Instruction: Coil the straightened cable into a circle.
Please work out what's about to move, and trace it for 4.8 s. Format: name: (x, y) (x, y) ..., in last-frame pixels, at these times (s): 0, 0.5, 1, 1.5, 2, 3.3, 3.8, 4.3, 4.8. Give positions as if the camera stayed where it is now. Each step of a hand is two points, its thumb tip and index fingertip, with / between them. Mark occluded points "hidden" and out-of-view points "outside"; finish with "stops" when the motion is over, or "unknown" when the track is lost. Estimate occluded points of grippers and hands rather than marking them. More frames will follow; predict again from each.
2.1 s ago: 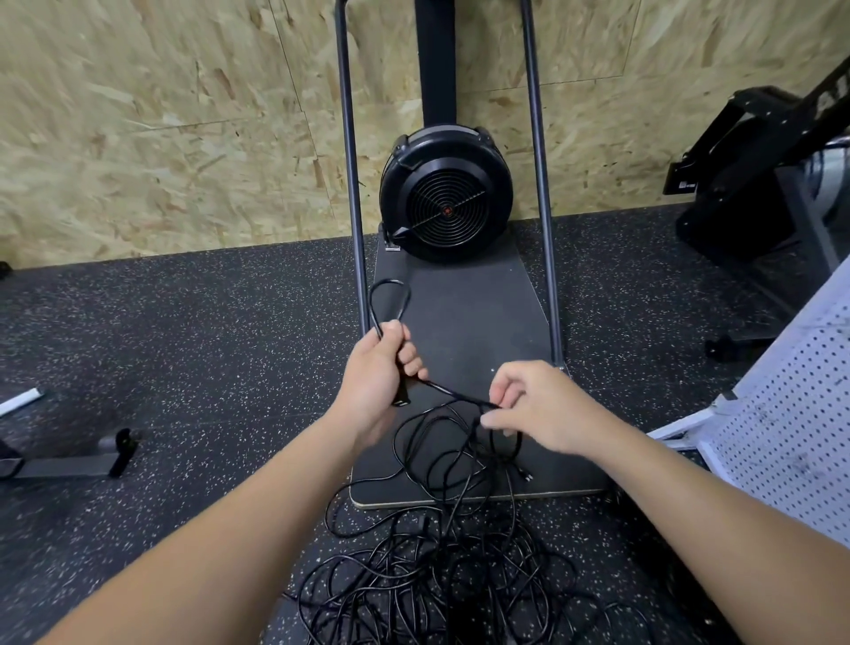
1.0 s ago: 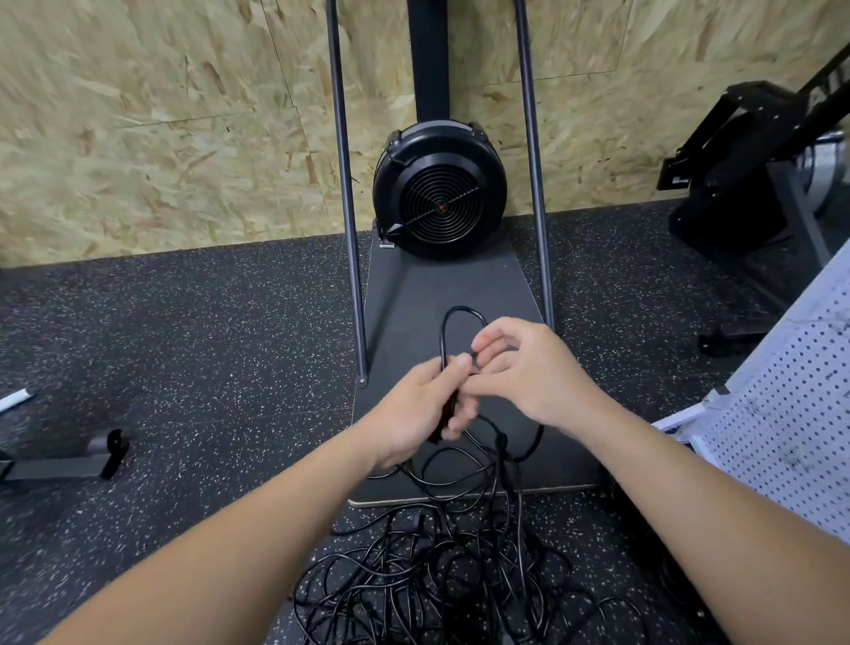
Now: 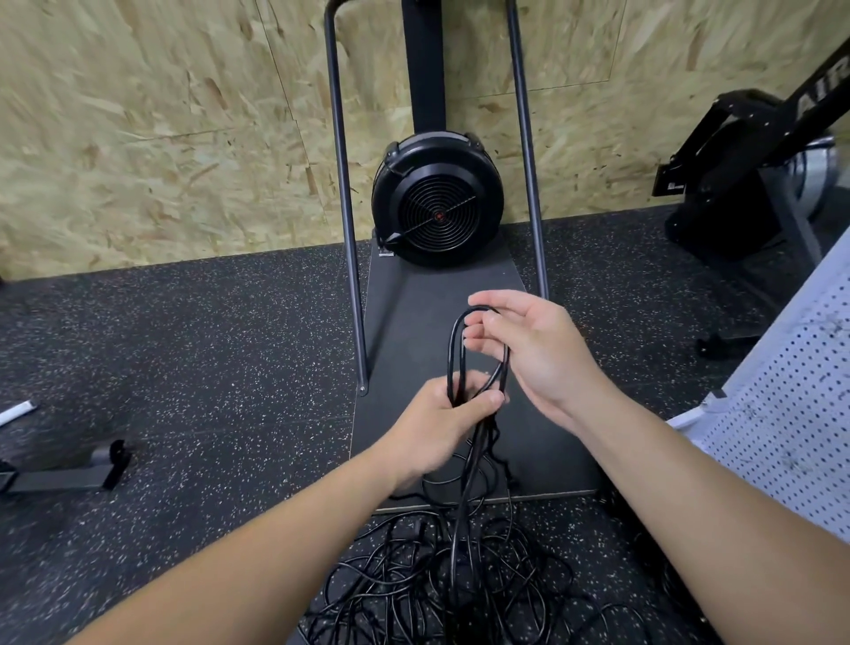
black cable: (471, 379) (437, 362) (408, 349) (408, 347) (395, 334) (455, 388) (460, 388) (490, 400) (483, 402)
left hand: (497, 392)/(501, 403) (459, 353)/(467, 364) (417, 342)/(422, 361) (420, 329)/(430, 340) (408, 325)/(403, 335) (484, 403)/(476, 413) (490, 396)/(484, 416) (517, 415)/(515, 428) (514, 408)/(529, 422)
right hand: (493, 321)/(475, 309) (468, 405)/(453, 383) (532, 396)/(527, 396) (434, 415)/(449, 412) (414, 426)/(427, 442) (480, 320)/(487, 326) (469, 311)/(474, 341) (497, 298)/(502, 323) (488, 301)/(488, 329)

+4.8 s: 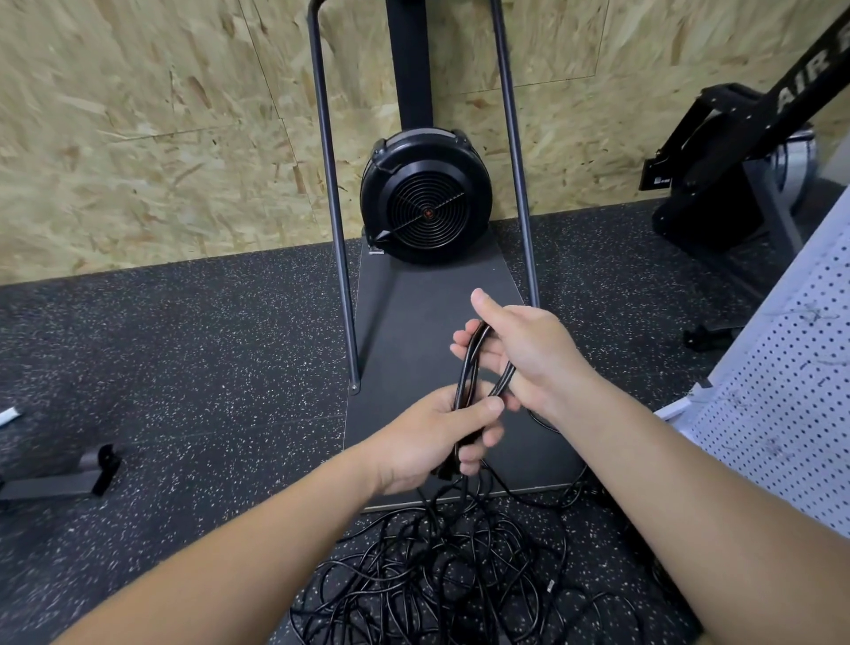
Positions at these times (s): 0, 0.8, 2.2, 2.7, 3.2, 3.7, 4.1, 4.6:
black cable: (470, 396) (361, 329) (403, 354) (451, 375) (453, 378) (381, 327) (360, 330) (420, 371)
left hand: (501, 402)/(515, 415) (384, 314)/(386, 331) (425, 350)/(422, 372) (477, 382)/(465, 414) (478, 379)/(482, 402) (408, 320)/(413, 334) (386, 329)/(383, 347) (459, 417)/(455, 401)
right hand: (474, 296)/(475, 324) (437, 414)/(441, 415) (459, 337)/(465, 357) (475, 310)/(482, 312) (489, 298)/(469, 339) (416, 438)/(421, 424) (430, 421)/(438, 405) (435, 385)/(435, 366)

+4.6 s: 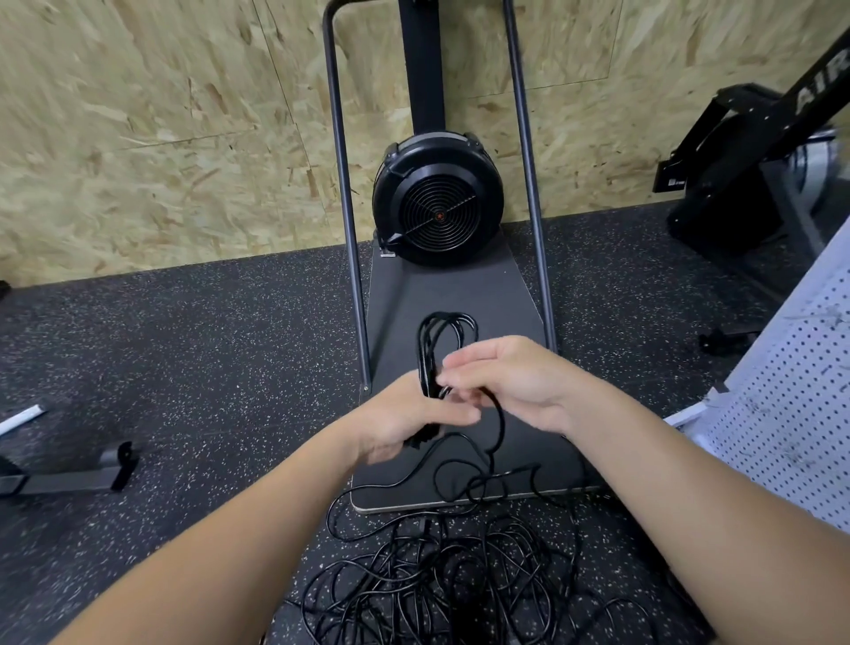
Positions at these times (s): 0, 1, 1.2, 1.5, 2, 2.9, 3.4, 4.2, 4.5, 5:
black cable: (433, 372) (411, 354) (445, 368) (457, 368) (422, 344) (367, 317) (411, 352) (403, 334) (364, 324) (437, 360)
left hand: (471, 418)/(468, 403) (449, 368)/(435, 374) (485, 399)/(470, 402) (485, 384)/(482, 407) (450, 351)/(444, 365) (396, 315)/(393, 337) (434, 340)/(436, 371) (434, 340)/(423, 348) (401, 325)/(388, 345) (473, 381)/(465, 400)
right hand: (449, 386)/(448, 368) (481, 328)/(473, 328) (482, 326)/(476, 322) (499, 323)/(491, 308) (481, 364)/(470, 344) (435, 409)/(438, 412) (448, 369)/(448, 361) (432, 425)/(439, 410) (468, 353)/(464, 357) (466, 325)/(475, 349)

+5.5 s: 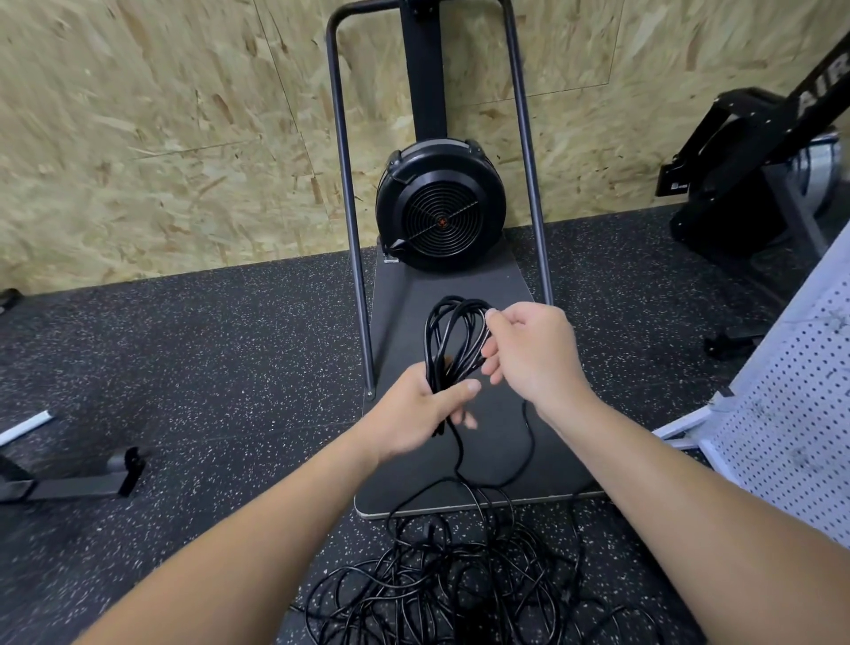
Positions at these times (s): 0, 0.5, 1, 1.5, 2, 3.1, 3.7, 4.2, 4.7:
black cable: (449, 362) (409, 336) (380, 332) (380, 339) (433, 377) (441, 376) (458, 375) (463, 384) (435, 370)
left hand: (474, 385)/(462, 403) (429, 326)/(426, 361) (403, 327)/(411, 333) (400, 340)/(396, 367) (456, 417)/(463, 404) (473, 391)/(471, 407) (481, 384)/(490, 413) (485, 422)/(479, 421) (455, 386)/(465, 396)
right hand: (497, 311)/(491, 346) (437, 441)/(439, 416) (433, 410)/(446, 432) (440, 388)/(430, 381) (442, 380)/(448, 364) (489, 332)/(494, 333) (476, 313)/(479, 341) (485, 321)/(495, 343) (483, 353)/(479, 365)

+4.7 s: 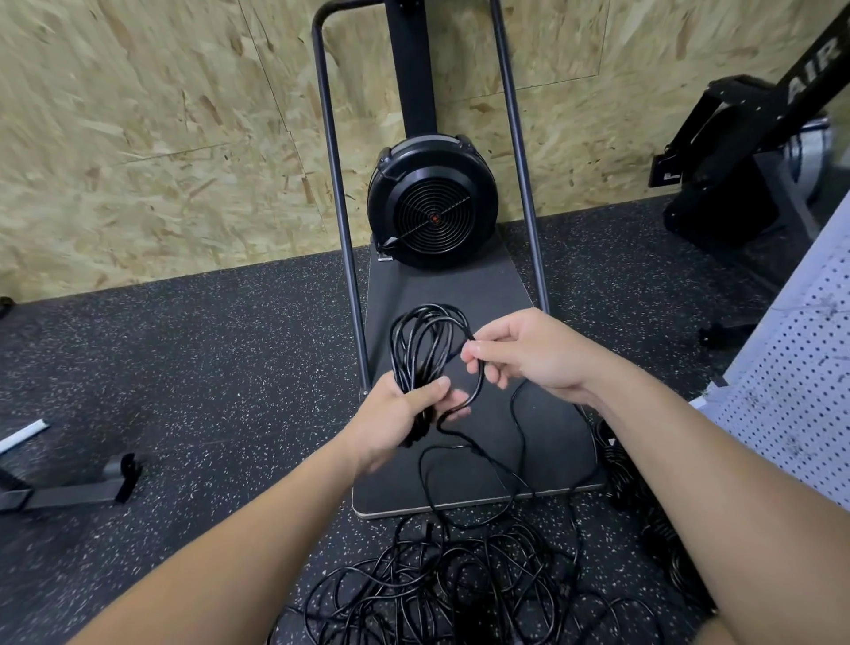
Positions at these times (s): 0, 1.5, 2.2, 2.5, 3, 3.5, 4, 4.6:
black cable: (425, 368) (374, 353) (398, 355) (363, 350) (372, 356) (421, 388) (407, 364) (437, 385)
left hand: (446, 384)/(457, 393) (406, 350)/(416, 364) (423, 349)/(438, 367) (388, 342)/(389, 354) (396, 357)/(400, 359) (463, 374)/(465, 392) (429, 366)/(423, 375) (459, 371)/(473, 390)
right hand: (472, 350)/(469, 362) (486, 362)/(488, 371) (431, 393)/(432, 400) (436, 414)/(448, 402) (428, 415)/(449, 430) (443, 359)/(452, 359) (459, 400)/(467, 397) (464, 338)/(467, 347)

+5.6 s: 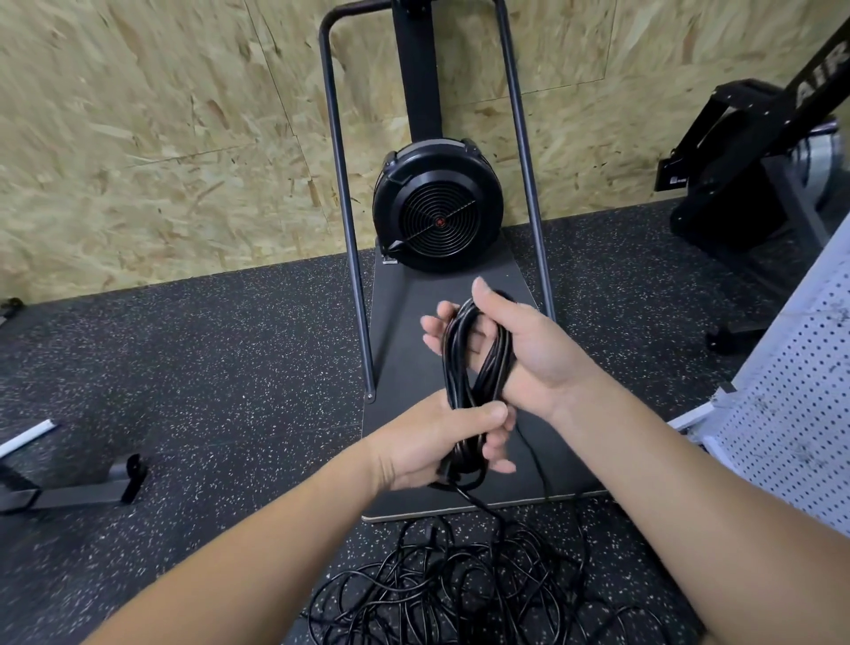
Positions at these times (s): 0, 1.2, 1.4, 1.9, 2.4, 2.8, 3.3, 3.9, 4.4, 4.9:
black cable: (473, 390) (375, 348) (376, 348) (400, 363) (434, 381) (441, 379) (427, 379) (424, 364) (372, 347) (382, 357)
left hand: (509, 415)/(511, 429) (402, 349)/(406, 371) (397, 351)/(400, 372) (426, 370)/(423, 392) (443, 350)/(451, 404) (468, 377)/(456, 410) (445, 368)/(451, 397) (454, 372)/(457, 392) (405, 346)/(407, 350) (405, 344)/(413, 363)
right hand: (465, 290)/(468, 320) (457, 457)/(475, 484) (486, 474)/(506, 490) (442, 409)/(442, 422) (490, 330)/(491, 337) (493, 331)/(490, 347) (467, 348)/(469, 368) (483, 364)/(469, 364) (452, 409)/(454, 419) (462, 358)/(450, 351)

